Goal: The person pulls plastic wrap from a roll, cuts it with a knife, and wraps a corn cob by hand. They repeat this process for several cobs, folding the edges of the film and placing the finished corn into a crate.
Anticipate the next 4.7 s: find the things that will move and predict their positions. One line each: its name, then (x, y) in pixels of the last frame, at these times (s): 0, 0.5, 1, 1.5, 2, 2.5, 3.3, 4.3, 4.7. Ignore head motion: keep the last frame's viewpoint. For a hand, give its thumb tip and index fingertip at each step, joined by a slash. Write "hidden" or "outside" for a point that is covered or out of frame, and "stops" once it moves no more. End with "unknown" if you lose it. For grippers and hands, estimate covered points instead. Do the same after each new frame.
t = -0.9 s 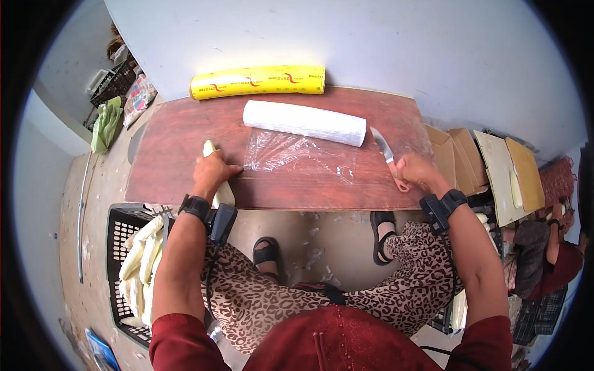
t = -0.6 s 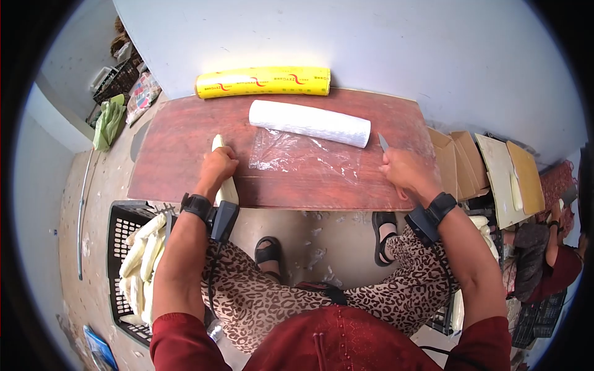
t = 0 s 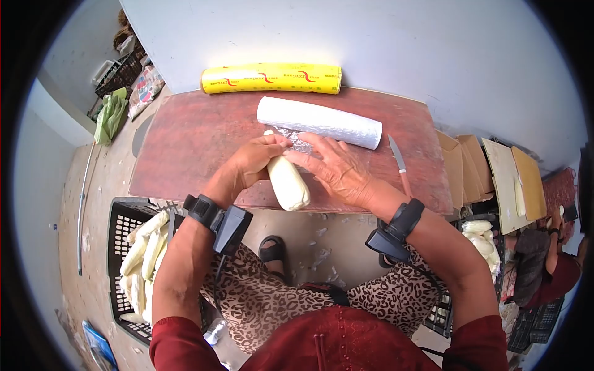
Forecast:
pale husked corn cob: (284, 173) (316, 130) (307, 154) (308, 151) (308, 152) (309, 152) (310, 155) (311, 157) (309, 167)
left hand: (284, 144)/(292, 145) (248, 149)/(248, 151) (257, 161)/(253, 161) (253, 157)/(251, 159) (258, 157)/(255, 158) (251, 156)/(252, 156) (249, 152)/(249, 148) (250, 149)/(248, 144) (245, 159)/(244, 153)
right hand: (317, 168)/(290, 154) (325, 151)/(331, 131) (306, 168)/(308, 146) (312, 165)/(309, 148) (311, 166)/(309, 146) (312, 166)/(309, 144) (313, 169)/(312, 145) (311, 173)/(317, 148) (313, 182)/(317, 165)

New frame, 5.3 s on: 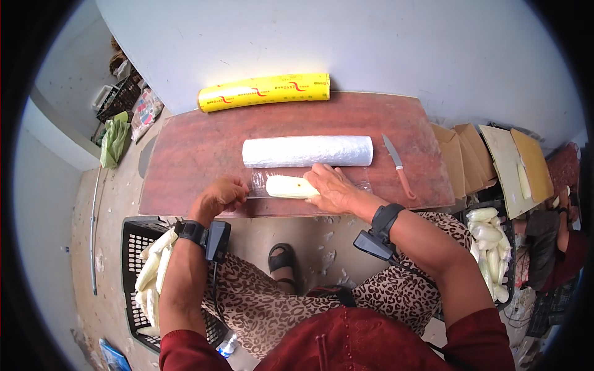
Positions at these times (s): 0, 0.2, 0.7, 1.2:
left hand: (244, 195)/(244, 190) (243, 192)/(245, 187) (239, 171)/(239, 171) (304, 209)/(305, 179)

